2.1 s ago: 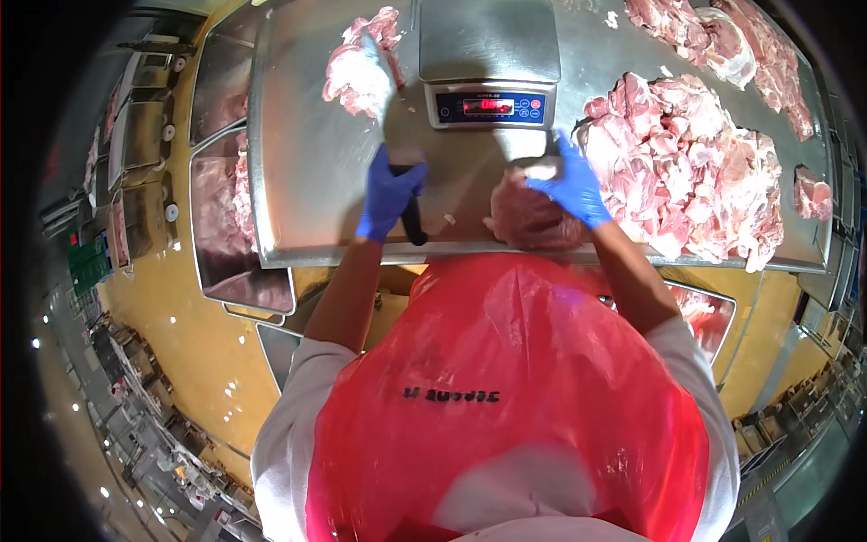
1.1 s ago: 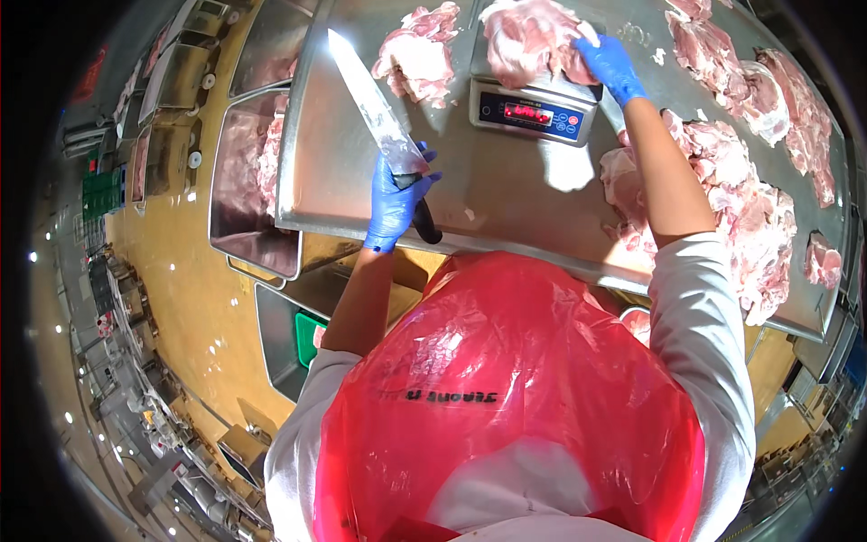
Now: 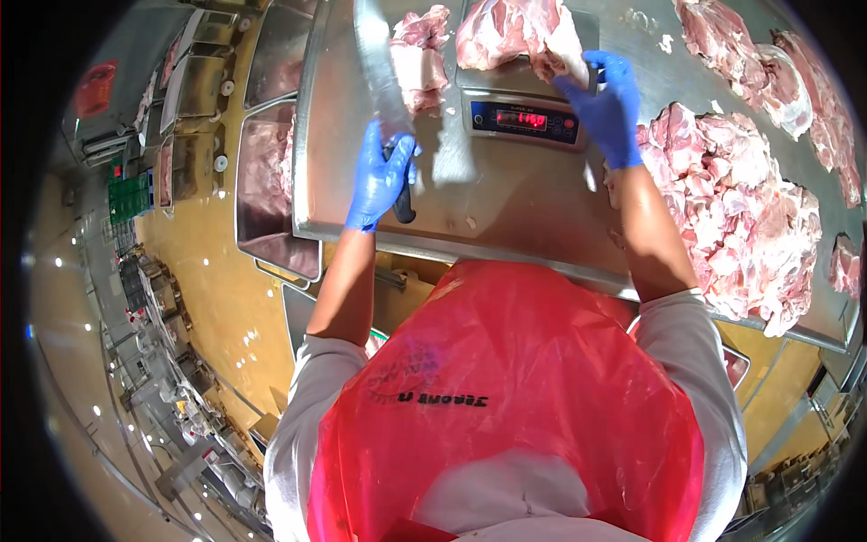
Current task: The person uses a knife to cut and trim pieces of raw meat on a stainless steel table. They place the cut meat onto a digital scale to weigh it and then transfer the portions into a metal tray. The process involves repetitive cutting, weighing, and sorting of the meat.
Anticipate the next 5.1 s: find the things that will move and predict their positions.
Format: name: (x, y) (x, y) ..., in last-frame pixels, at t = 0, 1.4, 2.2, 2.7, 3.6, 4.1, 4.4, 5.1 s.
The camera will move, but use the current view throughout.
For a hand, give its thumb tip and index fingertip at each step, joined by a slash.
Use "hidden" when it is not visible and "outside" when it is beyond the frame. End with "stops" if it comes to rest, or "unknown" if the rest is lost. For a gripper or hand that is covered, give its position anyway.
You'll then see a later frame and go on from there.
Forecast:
large knife with black handle: (386, 102) (539, 65) (539, 81) (553, 77) (549, 93) (369, 97) (365, 117) (419, 47)
small pink meat trimming: hidden hidden (569, 81) (574, 82) (631, 94) (731, 168) (756, 192) hidden
left hand: (414, 145)/(405, 118) (493, 106)/(525, 63) (488, 122)/(528, 86) (510, 116)/(544, 75) (508, 122)/(544, 84) (404, 140)/(394, 120) (397, 163)/(385, 147) (427, 64)/(431, 62)
right hand: (560, 78)/(592, 59) (569, 73)/(588, 62) (575, 72)/(582, 73) (592, 75)/(597, 75) (648, 92)/(650, 90) (753, 180)/(757, 176) (769, 204)/(774, 200) (555, 55)/(538, 37)

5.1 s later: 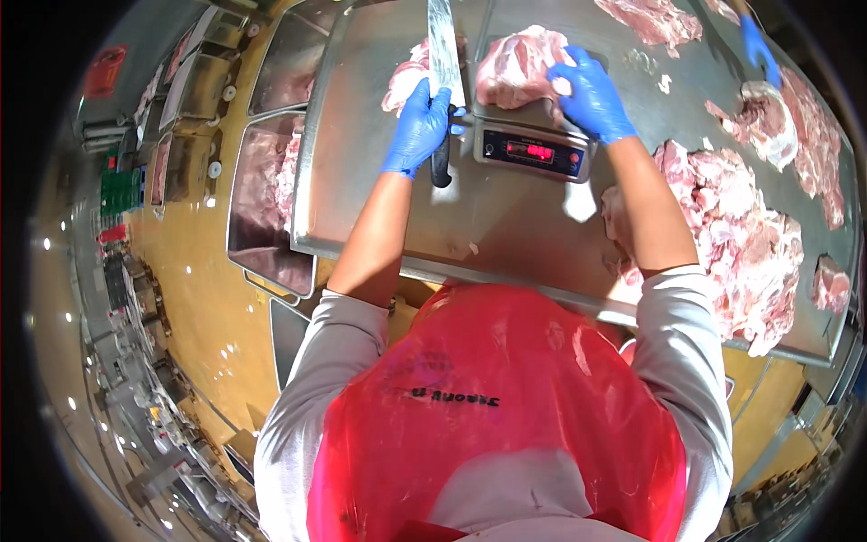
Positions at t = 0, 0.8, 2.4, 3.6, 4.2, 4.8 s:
large knife with black handle: (443, 75) (458, 108) (540, 130) (450, 93) (526, 111) (531, 119)
left hand: (449, 92)/(452, 90) (457, 133)/(456, 130) (509, 142)/(544, 116) (453, 117)/(453, 111) (499, 134)/(531, 110) (485, 139)/(530, 116)
right hand: (565, 94)/(552, 76) (546, 147)/(553, 131) (620, 104)/(621, 105) (570, 155)/(579, 135) (551, 127)/(556, 119) (555, 131)/(555, 123)

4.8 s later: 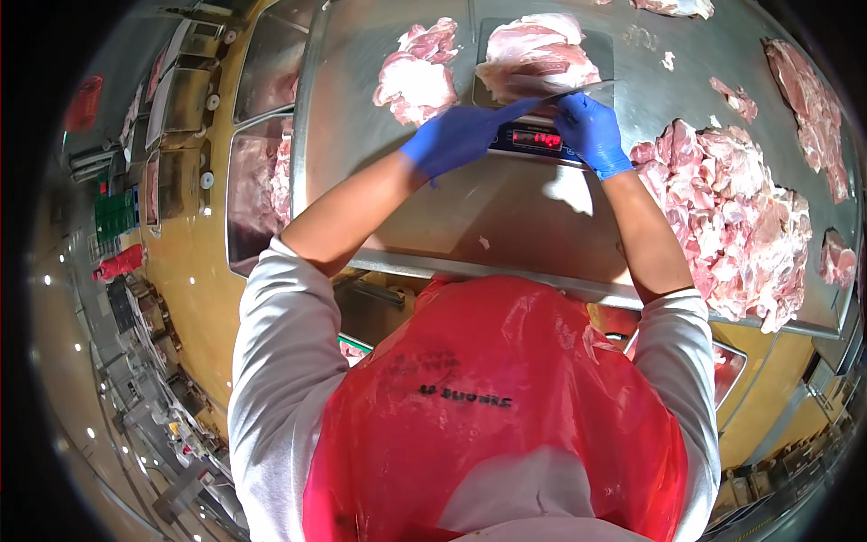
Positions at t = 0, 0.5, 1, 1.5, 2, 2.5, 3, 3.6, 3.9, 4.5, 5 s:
large knife with black handle: (535, 104) (545, 102) (511, 86) (567, 56) (550, 67) (447, 35) (523, 56) (547, 39) (571, 91) (585, 117) (589, 124)
rounded chunk of raw meat: (536, 58) (536, 62) (549, 63) (524, 57) (521, 56) (519, 59) (550, 77) (542, 76) (535, 71) (541, 75) (540, 78)
left hand: (487, 129)/(534, 101) (501, 128)/(538, 95) (498, 116)/(508, 62) (551, 100)/(556, 53) (538, 107)/(533, 54) (463, 52)/(422, 23) (531, 72)/(503, 25) (558, 57)/(530, 12) (572, 120)/(558, 71) (585, 139)/(579, 84) (594, 145)/(580, 92)
right hand: (560, 114)/(559, 107) (607, 105)/(608, 98) (596, 79)/(598, 68) (572, 81)/(582, 76) (566, 78)/(566, 72) (558, 50)/(545, 33) (576, 63)/(571, 48) (581, 44)/(583, 39) (590, 44)/(590, 40) (600, 56)/(597, 52) (607, 59)/(602, 52)

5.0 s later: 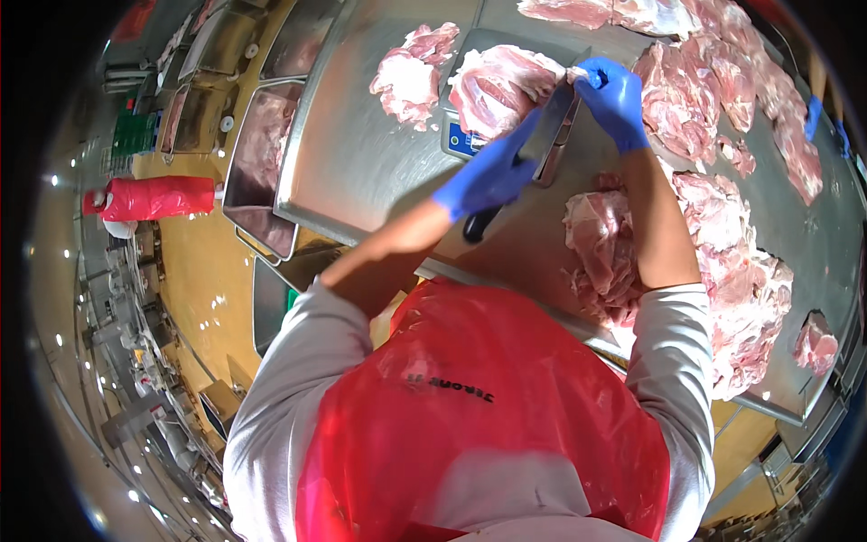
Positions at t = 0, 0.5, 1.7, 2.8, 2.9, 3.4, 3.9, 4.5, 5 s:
large knife with black handle: (540, 140) (534, 149) (475, 90) (306, 355) (305, 317) (286, 236) (248, 228) (243, 238) (236, 241)
rounded chunk of raw meat: (501, 89) (504, 92) (549, 87) (307, 336) (307, 336) (307, 336) hidden hidden hidden
large ragged cut of raw meat: hidden hidden hidden hidden hidden hidden hidden (330, 118) (325, 155)
small fatty meat scrap: (576, 75) (552, 37) hidden hidden hidden hidden hidden hidden hidden
left hand: (538, 160)/(541, 109) (531, 177)/(532, 121) (492, 126)/(490, 108) (320, 344)/(314, 343) (323, 315)/(316, 311) (302, 249)/(296, 242) (261, 231)/(256, 227) stops
right hand: (579, 81)/(577, 75) (548, 28)/(553, 34) (539, 91)/(549, 52) (356, 251)/(343, 242) (387, 234)/(378, 225) (355, 225)/(350, 216) (279, 149)/(281, 149) (335, 129)/(344, 127) (335, 157)/(340, 154)

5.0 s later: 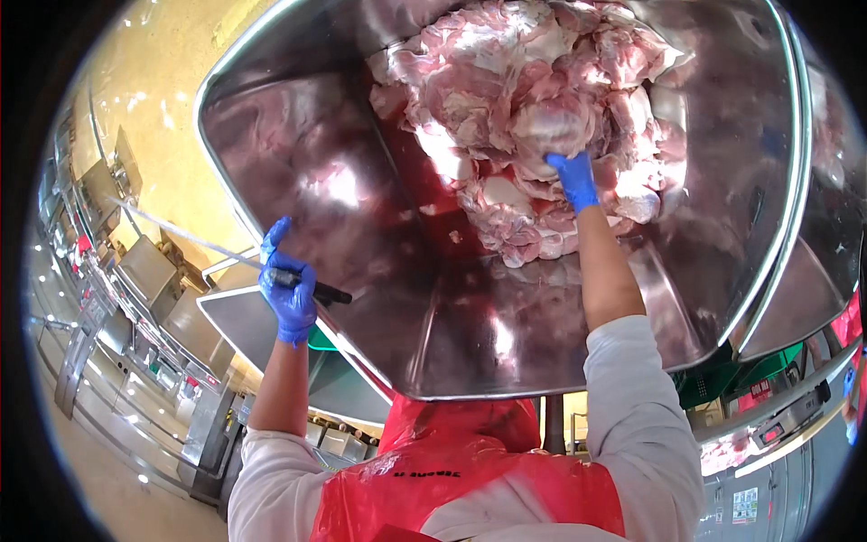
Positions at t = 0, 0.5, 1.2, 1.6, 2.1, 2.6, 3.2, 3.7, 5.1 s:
large knife with black handle: (233, 255) (254, 209) (411, 336) (557, 509) (630, 478) (589, 482) (608, 463) (608, 464) (591, 508)
large ragged cut of raw meat: (553, 129) (638, 180) (650, 487) (600, 459) (611, 465) (602, 436) (579, 439) (580, 473) (646, 497)
long curved strip of raw meat: hidden hidden (666, 434) (610, 464) stops
left hand: (310, 264)/(302, 265) (321, 245)/(311, 237) (438, 365)/(436, 350) (504, 502)/(518, 499) (598, 477)/(620, 472) (554, 481)/(581, 482) (573, 463)/(600, 461) (574, 463)/(595, 461) (565, 507)/(592, 509)
right hand: (558, 150)/(563, 146) (668, 218)/(664, 194) (643, 490)/(659, 485) (602, 477)/(613, 478) (582, 477)/(596, 479) (612, 458)/(640, 449) (609, 458)/(616, 451) (597, 492)/(606, 493) (621, 506)/(634, 513)

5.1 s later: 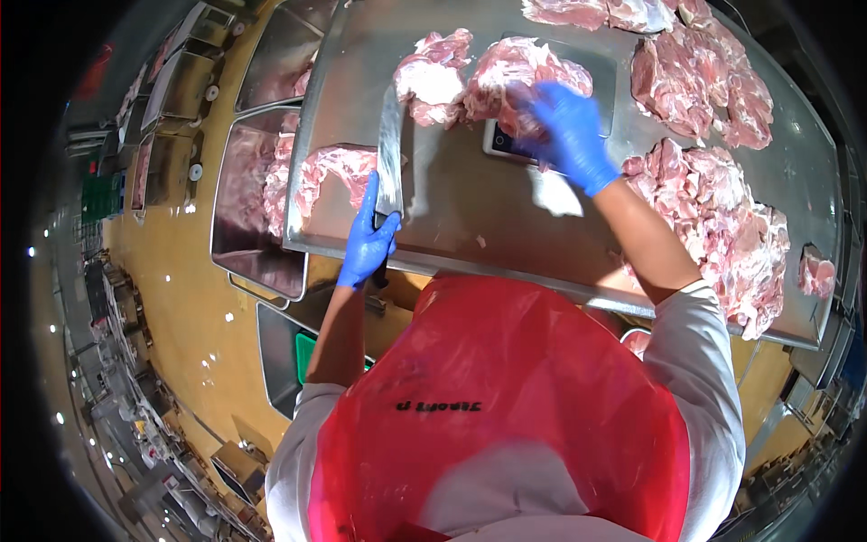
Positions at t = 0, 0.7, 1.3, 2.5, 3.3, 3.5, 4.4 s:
large knife with black handle: (389, 179) (431, 94) (489, 86) (554, 97) (629, 77) (567, 162) (550, 153)
large ragged cut of raw meat: (522, 84) (511, 74) (576, 86) (564, 31) (556, 26) (554, 46) (532, 66)
left hand: (400, 219)/(375, 178) (456, 122)/(413, 83) (488, 107)/(484, 66) (577, 110)/(572, 67) (628, 116)/(615, 60) (555, 200)/(553, 146) (534, 211)/(538, 187)
right hand: (530, 123)/(531, 91) (503, 41)/(501, 21) (584, 75)/(578, 57) outside outside outside unknown

